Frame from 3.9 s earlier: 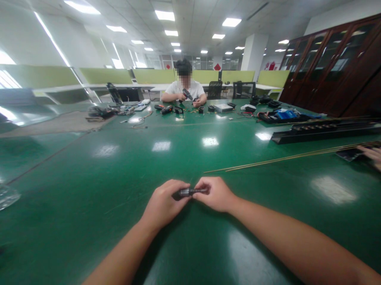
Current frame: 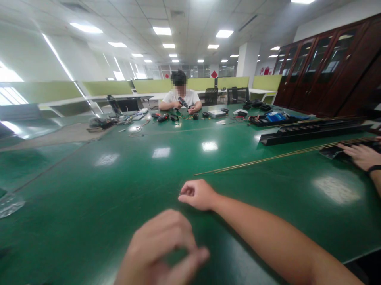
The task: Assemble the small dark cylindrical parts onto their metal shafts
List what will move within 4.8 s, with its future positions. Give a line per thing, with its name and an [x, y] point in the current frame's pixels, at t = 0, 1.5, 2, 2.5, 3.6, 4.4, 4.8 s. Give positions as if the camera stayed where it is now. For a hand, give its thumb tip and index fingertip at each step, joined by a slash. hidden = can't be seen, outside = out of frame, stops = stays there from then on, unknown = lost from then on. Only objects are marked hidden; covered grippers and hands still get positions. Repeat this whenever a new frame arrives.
right hand: [179, 199]/[182, 196] [178, 205]/[178, 195] [179, 205]/[178, 195] [182, 199]/[183, 196] [184, 199]/[181, 188] [183, 198]/[180, 195] [182, 198]/[180, 196]

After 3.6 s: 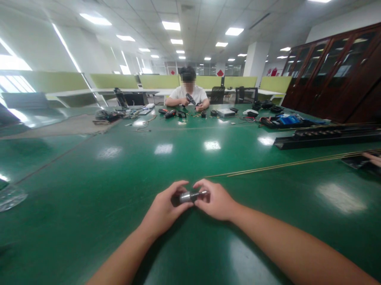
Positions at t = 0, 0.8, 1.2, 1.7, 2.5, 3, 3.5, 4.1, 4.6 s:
left hand: [190, 202]/[189, 185] [193, 204]/[193, 195] [192, 203]/[193, 194] [193, 203]/[193, 194] [192, 201]/[192, 193] [191, 200]/[191, 190] [191, 199]/[191, 190] stops
right hand: [197, 203]/[194, 190] [197, 202]/[193, 198] [196, 202]/[193, 199] [196, 201]/[193, 199] [197, 201]/[194, 199] [197, 200]/[196, 198] [197, 199]/[196, 198] [197, 200]/[198, 197] [197, 197]/[198, 196]

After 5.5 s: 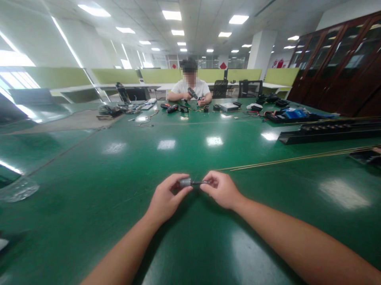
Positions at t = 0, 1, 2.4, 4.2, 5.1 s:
dark cylindrical part with metal shaft: [187, 182] [175, 176] outside hidden hidden
left hand: [190, 187]/[189, 178] [181, 178]/[174, 171] [171, 228]/[161, 228] unknown
right hand: [202, 187]/[204, 185] [202, 177]/[210, 194] [196, 196]/[204, 195] [193, 203]/[198, 198] [194, 203]/[199, 198]

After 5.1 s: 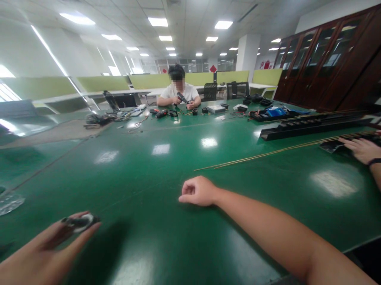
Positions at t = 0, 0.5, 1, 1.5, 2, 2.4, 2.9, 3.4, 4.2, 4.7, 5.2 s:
right hand: [178, 202]/[183, 198] [188, 186]/[186, 182] [186, 187]/[184, 185] [187, 187]/[184, 184] [192, 187]/[186, 173] [191, 187]/[185, 181] [188, 186]/[185, 184] [187, 187]/[184, 185] [188, 186]/[186, 184] [185, 186]/[186, 184] [186, 183]/[187, 182]

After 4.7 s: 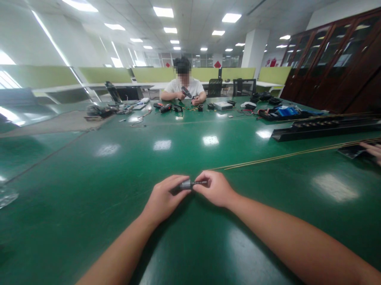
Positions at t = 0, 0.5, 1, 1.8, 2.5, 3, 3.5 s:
dark cylindrical part with metal shaft: [186, 184] [184, 184] [183, 182] [178, 180] hidden hidden hidden
left hand: [189, 190]/[190, 179] [188, 189]/[188, 178] [186, 188]/[185, 177] [184, 184]/[181, 177] unknown
right hand: [195, 187]/[195, 184] [196, 184]/[196, 183] [196, 178]/[197, 182] [202, 166]/[210, 183] [197, 172]/[203, 187] [197, 172]/[203, 188] [187, 189]/[194, 193]

